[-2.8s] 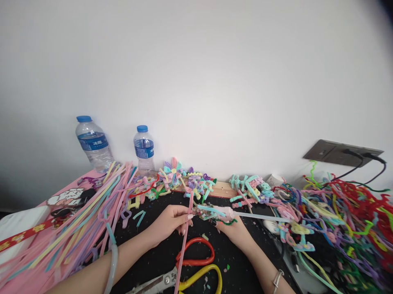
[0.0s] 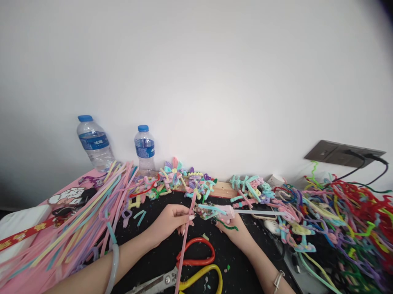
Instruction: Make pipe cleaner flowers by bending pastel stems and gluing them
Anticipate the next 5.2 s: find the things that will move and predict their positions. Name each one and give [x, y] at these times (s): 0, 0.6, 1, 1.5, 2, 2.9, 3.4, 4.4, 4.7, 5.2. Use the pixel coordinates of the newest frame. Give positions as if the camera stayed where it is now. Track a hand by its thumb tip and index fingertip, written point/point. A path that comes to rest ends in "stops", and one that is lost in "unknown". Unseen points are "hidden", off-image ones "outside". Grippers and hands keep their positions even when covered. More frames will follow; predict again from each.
pink pipe cleaner: [184, 243] [184, 242] [184, 242] [185, 242] [185, 243] [185, 244] [184, 241] [185, 242] [188, 244] [213, 236]
pale pink hot glue gun: [223, 213] [224, 212] [225, 211] [226, 211] [227, 210] [227, 209] [226, 207] [223, 205] stops
right hand: [214, 220]/[210, 210] [215, 219]/[211, 210] [214, 218]/[212, 211] [215, 217]/[216, 217] [216, 216]/[219, 219] [217, 213]/[221, 217] unknown

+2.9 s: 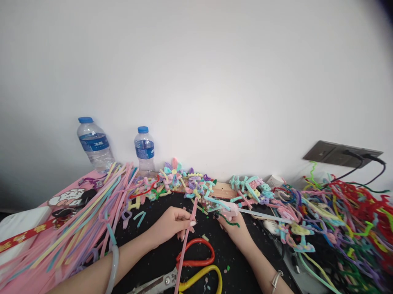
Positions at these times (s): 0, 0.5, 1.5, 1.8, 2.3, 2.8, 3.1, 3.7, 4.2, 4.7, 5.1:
pink pipe cleaner: [185, 244] [183, 242] [184, 243] [187, 245] [212, 236] [220, 227] [221, 225] [218, 225] [217, 225] [222, 231] [224, 230]
left hand: [197, 221]/[195, 228] [194, 213]/[195, 218] [195, 214]/[194, 223] [195, 215]/[196, 222] [195, 213]/[196, 221] [191, 208]/[195, 214] [192, 210]/[196, 211] [191, 207]/[193, 211] [190, 208]/[191, 216] [193, 212]/[194, 220] [195, 215]/[198, 217]

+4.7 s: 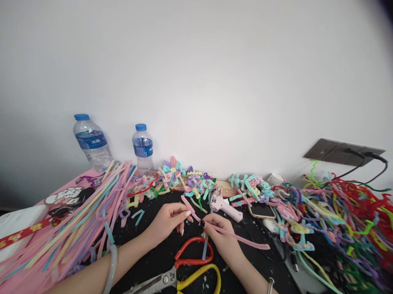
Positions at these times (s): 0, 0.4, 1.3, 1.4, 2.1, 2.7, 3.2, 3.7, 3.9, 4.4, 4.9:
pink pipe cleaner: [221, 230] [223, 230] [223, 226] [223, 226] [222, 229] [222, 228] [222, 228] [219, 219] [215, 217] [207, 216] [202, 222]
left hand: [192, 211]/[192, 219] [193, 214]/[197, 216] [193, 218]/[197, 219] [193, 217]/[197, 220] [192, 213]/[194, 222] [191, 213]/[193, 221] [194, 214]/[194, 224] [195, 229]/[195, 238] [195, 234]/[195, 243] [195, 246]/[196, 255] [195, 254]/[197, 262]
right hand: [203, 222]/[203, 228] [204, 220]/[206, 230] [205, 218]/[205, 229] [205, 218]/[206, 229] [204, 219]/[205, 231] [204, 220]/[206, 231] [204, 220]/[207, 233] [204, 219]/[208, 231] [203, 221]/[206, 232] [199, 229]/[203, 238] [196, 232]/[196, 233]

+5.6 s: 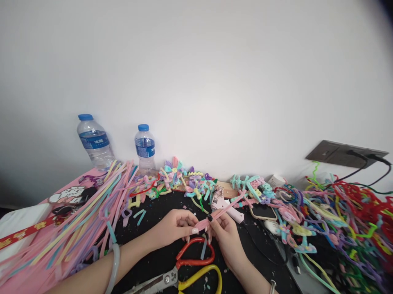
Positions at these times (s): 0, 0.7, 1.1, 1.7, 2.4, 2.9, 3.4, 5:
pink pipe cleaner: [219, 213] [223, 217] [212, 220] [218, 224] [220, 224] [220, 223] [214, 228] [191, 218]
pale pink hot glue gun: [223, 206] [223, 206] [223, 206] [223, 206] [223, 206] [223, 206] [223, 206] [226, 214]
left hand: [199, 230]/[200, 227] [196, 218]/[198, 218] [199, 225]/[198, 233] [198, 227]/[196, 238] [197, 215]/[194, 230] [197, 219]/[195, 230] [189, 204]/[189, 214] [187, 202]/[187, 205]
right hand: [210, 216]/[210, 220] [210, 216]/[211, 220] [201, 225]/[201, 227] [205, 220]/[202, 222] [206, 219]/[207, 225] [206, 217]/[209, 224] [206, 226]/[202, 224] [216, 218]/[214, 209]

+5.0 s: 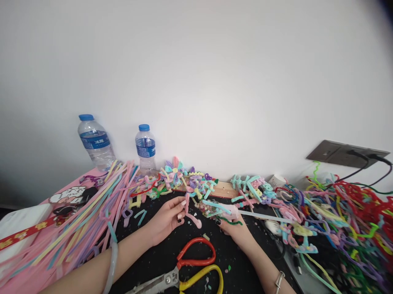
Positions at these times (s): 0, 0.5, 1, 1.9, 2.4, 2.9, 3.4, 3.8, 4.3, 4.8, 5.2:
pink pipe cleaner: [192, 218] [197, 225] [198, 226] [202, 228] [201, 227] [202, 229] [203, 230] [204, 229] [205, 231] [207, 235] [208, 236]
pale pink hot glue gun: [227, 214] [219, 216] [218, 217] [219, 216] [219, 217] [219, 215] [220, 215] [221, 214] [222, 214] stops
right hand: [217, 218]/[214, 209] [211, 224]/[207, 212] [211, 224]/[207, 212] [211, 224]/[205, 213] [211, 225]/[206, 214] [211, 223]/[205, 212] [211, 222]/[206, 211] [212, 221]/[207, 211] [212, 220]/[206, 212] [212, 218]/[207, 209] [214, 218]/[209, 209]

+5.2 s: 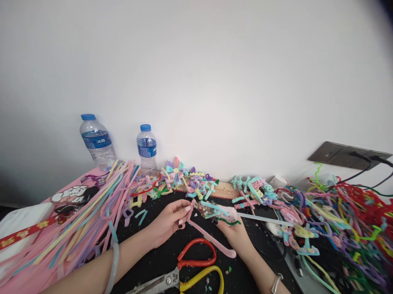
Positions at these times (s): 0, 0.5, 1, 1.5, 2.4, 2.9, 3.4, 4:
pink pipe cleaner: [209, 237] [210, 234] [207, 227] [211, 228] [225, 235] [225, 235] [224, 233] [226, 222]
pale pink hot glue gun: [226, 214] [228, 214] [231, 207] [224, 203] stops
left hand: [192, 207]/[192, 210] [192, 208]/[193, 211] [191, 206]/[191, 208] [191, 206]/[192, 208] [197, 214]/[199, 216] [198, 214]/[197, 222] [197, 212]/[195, 222] [197, 218]/[195, 226]
right hand: [215, 218]/[209, 209] [217, 218]/[212, 209] [225, 211]/[222, 203] [215, 225]/[214, 212] [214, 223]/[217, 235] [212, 224]/[215, 236] [211, 224]/[212, 233] [213, 219]/[214, 229]

